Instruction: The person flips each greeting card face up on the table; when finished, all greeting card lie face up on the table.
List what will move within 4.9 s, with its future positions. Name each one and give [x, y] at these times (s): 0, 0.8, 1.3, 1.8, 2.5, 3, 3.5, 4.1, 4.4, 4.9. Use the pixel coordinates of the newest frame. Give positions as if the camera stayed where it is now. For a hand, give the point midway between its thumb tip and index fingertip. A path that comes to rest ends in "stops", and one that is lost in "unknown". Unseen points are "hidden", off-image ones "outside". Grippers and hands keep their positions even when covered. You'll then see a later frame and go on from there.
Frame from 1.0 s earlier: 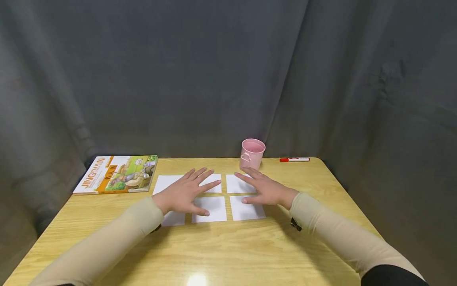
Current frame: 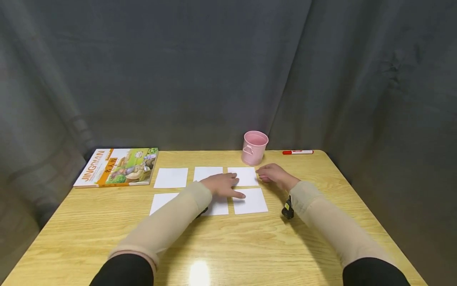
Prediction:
sunflower greeting card: [243, 176] [244, 175] [244, 171] [243, 169] [242, 173] [237, 191] [241, 180] [238, 166] [243, 172] [246, 176]
left hand: [245, 188] [239, 182] [229, 175] [229, 168] [228, 170] [235, 176] [230, 168] [224, 169] [227, 175] [233, 190]
right hand: [260, 173] [260, 173] [261, 171] [260, 171] [258, 173] [248, 179] [250, 168] [254, 173] [259, 172] [261, 175]

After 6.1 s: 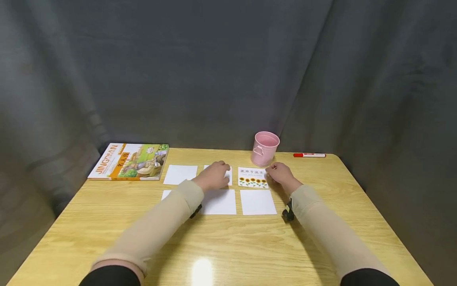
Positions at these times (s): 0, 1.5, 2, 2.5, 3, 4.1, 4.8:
sunflower greeting card: [218, 175] [218, 172] [221, 164] [221, 165] [222, 178] [219, 163] [218, 175]
left hand: [231, 175] [216, 175] [205, 166] [207, 161] [214, 164] [206, 163] [218, 184]
right hand: [270, 172] [233, 171] [238, 166] [239, 165] [235, 168] [234, 170] [235, 176]

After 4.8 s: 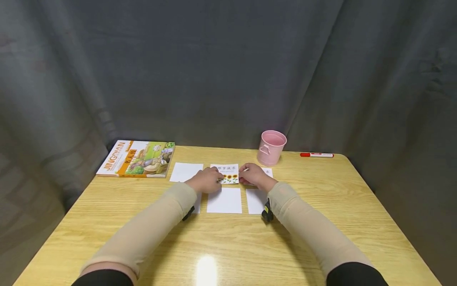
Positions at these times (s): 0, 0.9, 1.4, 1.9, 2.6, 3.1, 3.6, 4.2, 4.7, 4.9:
plum blossom greeting card: [186, 172] [186, 172] [187, 171] [188, 170] [191, 166] [193, 168] [195, 177] [193, 159] [194, 172] [196, 172]
left hand: [224, 183] [193, 178] [192, 178] [180, 166] [177, 165] [179, 161] [185, 164] [178, 160] [189, 167] [197, 176]
right hand: [241, 175] [208, 170] [201, 170] [203, 169] [208, 168] [210, 163] [209, 167] stops

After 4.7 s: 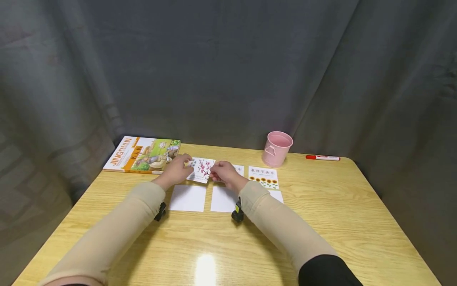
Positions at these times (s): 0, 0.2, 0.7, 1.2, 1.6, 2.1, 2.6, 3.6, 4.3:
pink carnation greeting card: [188, 198] [188, 198] [188, 198] [188, 198] [188, 198] [186, 196] [186, 196] [189, 188] [191, 178]
left hand: [193, 166] [202, 175] [199, 177] [199, 177] [203, 188] [194, 203] [194, 202] [189, 181] [175, 173]
right hand: [212, 170] [213, 167] [212, 163] [214, 168] [206, 189] [202, 195] [202, 191] [197, 190] [207, 181]

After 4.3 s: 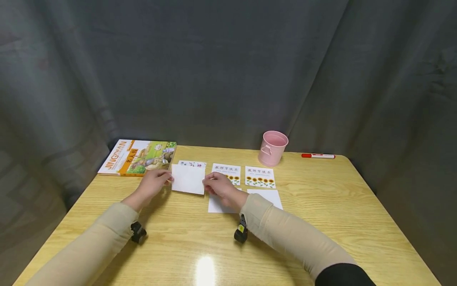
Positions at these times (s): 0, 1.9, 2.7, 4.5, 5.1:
pink carnation greeting card: [188, 180] [186, 190] [183, 194] stops
sunflower greeting card: [225, 201] [225, 201] [225, 201] [227, 183] [228, 182]
left hand: [172, 175] [177, 182] [189, 200] unknown
right hand: [204, 183] [202, 192] [217, 194] [244, 187] [248, 185]

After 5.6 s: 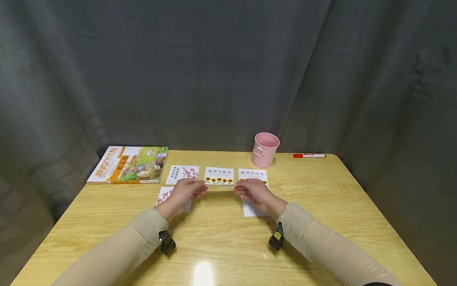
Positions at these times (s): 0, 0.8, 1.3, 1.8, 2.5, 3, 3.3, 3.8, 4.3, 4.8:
sunflower greeting card: [220, 187] [218, 209] [216, 183] [219, 196] [217, 202] stops
white greeting card: [258, 204] [258, 204] [258, 204] [258, 204] [258, 204] [258, 204] [258, 204] [259, 201] [259, 200] [258, 188]
left hand: [206, 186] [215, 192] [202, 181] [205, 197] [218, 212] [226, 205] [256, 209] [268, 226] [265, 220] [244, 188]
right hand: [239, 186] [230, 193] [231, 189] [236, 193] [237, 195] [266, 190] [279, 191] [277, 196] [275, 198] [277, 189]

